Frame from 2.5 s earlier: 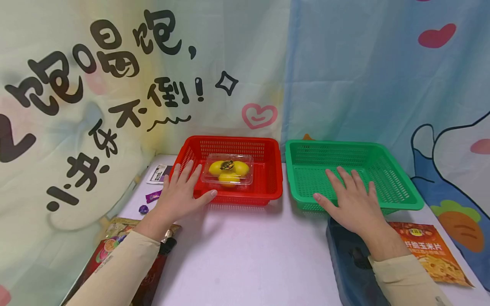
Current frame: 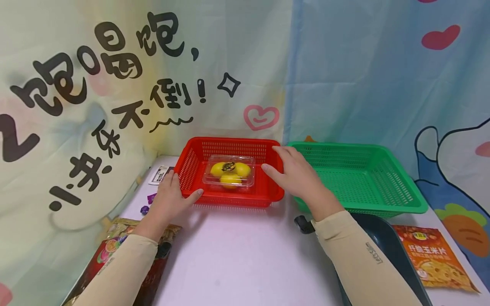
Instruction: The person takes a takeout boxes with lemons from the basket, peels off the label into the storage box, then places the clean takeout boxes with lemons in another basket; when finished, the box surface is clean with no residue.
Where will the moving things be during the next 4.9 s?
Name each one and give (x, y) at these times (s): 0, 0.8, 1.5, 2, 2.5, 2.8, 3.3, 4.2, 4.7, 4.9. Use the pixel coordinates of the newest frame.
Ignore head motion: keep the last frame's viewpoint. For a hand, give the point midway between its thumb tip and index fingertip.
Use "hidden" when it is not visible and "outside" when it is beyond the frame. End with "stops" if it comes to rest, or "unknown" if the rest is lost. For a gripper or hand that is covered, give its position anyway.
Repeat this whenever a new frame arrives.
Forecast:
clear plastic takeout box with lemons: (230, 172) (230, 172) (230, 172) (230, 173) (230, 173) (230, 171) (228, 171) (225, 157) stops
round black and gold label sticker: (229, 167) (229, 167) (229, 167) (229, 168) (229, 167) (228, 167) (227, 167) (223, 153) (224, 153) (228, 153)
right hand: (274, 158) (262, 153) (256, 168) (254, 173) (253, 174) (251, 173) (250, 172) (251, 158) (255, 156) (259, 157)

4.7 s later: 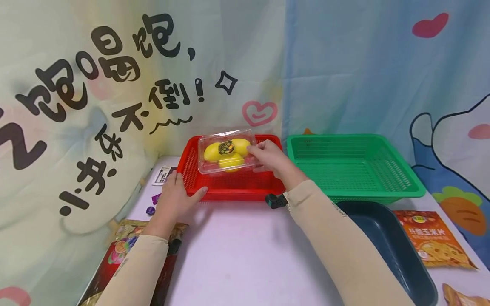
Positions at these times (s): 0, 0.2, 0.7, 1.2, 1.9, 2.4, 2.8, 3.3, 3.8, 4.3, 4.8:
clear plastic takeout box with lemons: (227, 152) (230, 153) (239, 157) (245, 170) (262, 189) (272, 206) (277, 218) (280, 231) (281, 241) stops
round black and gold label sticker: (226, 148) (229, 148) (238, 152) (245, 166) (263, 186) (272, 204) (278, 215) (281, 228) (281, 237) stops
right hand: (256, 150) (259, 150) (270, 153) (278, 164) (297, 184) (306, 201) (312, 214) (315, 229) (314, 238) stops

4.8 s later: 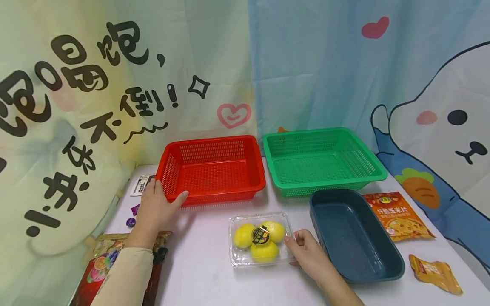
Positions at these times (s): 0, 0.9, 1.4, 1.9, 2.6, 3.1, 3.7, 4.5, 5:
left hand: (180, 185) (180, 185) (190, 185) (230, 209) (250, 234) stops
right hand: (292, 235) (292, 224) (286, 222) (282, 220) (275, 220) (272, 222) (270, 226) stops

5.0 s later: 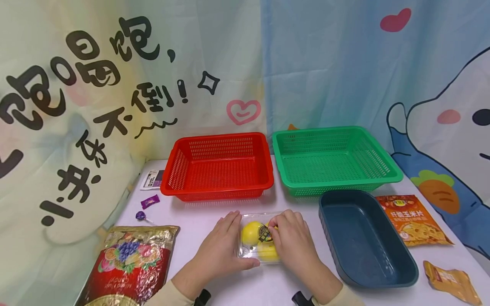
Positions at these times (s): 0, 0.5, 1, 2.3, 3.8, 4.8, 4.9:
round black and gold label sticker: (265, 233) (264, 234) (264, 234) (264, 237) (281, 221) (325, 200) (328, 200)
right hand: (276, 228) (275, 230) (273, 231) (271, 235) (292, 212) (337, 192) (340, 192)

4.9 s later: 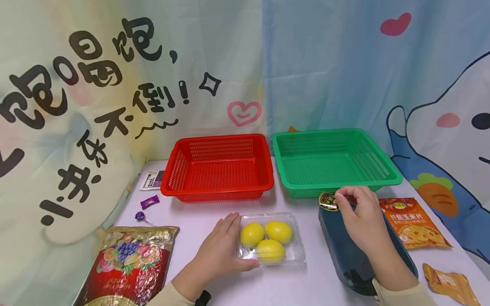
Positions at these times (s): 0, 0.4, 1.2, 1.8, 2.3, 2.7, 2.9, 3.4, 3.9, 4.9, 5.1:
round black and gold label sticker: (328, 201) (339, 201) (343, 206) (340, 212) (338, 215) stops
right hand: (340, 194) (350, 194) (349, 199) (346, 205) (343, 209) (343, 211) (343, 212) (343, 214) (343, 213) (344, 207) (342, 206)

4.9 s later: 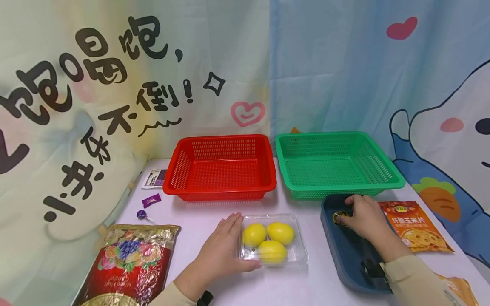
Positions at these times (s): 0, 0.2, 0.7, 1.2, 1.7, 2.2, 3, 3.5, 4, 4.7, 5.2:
right hand: (346, 209) (344, 208) (339, 202) (337, 194) (345, 187) (370, 180) stops

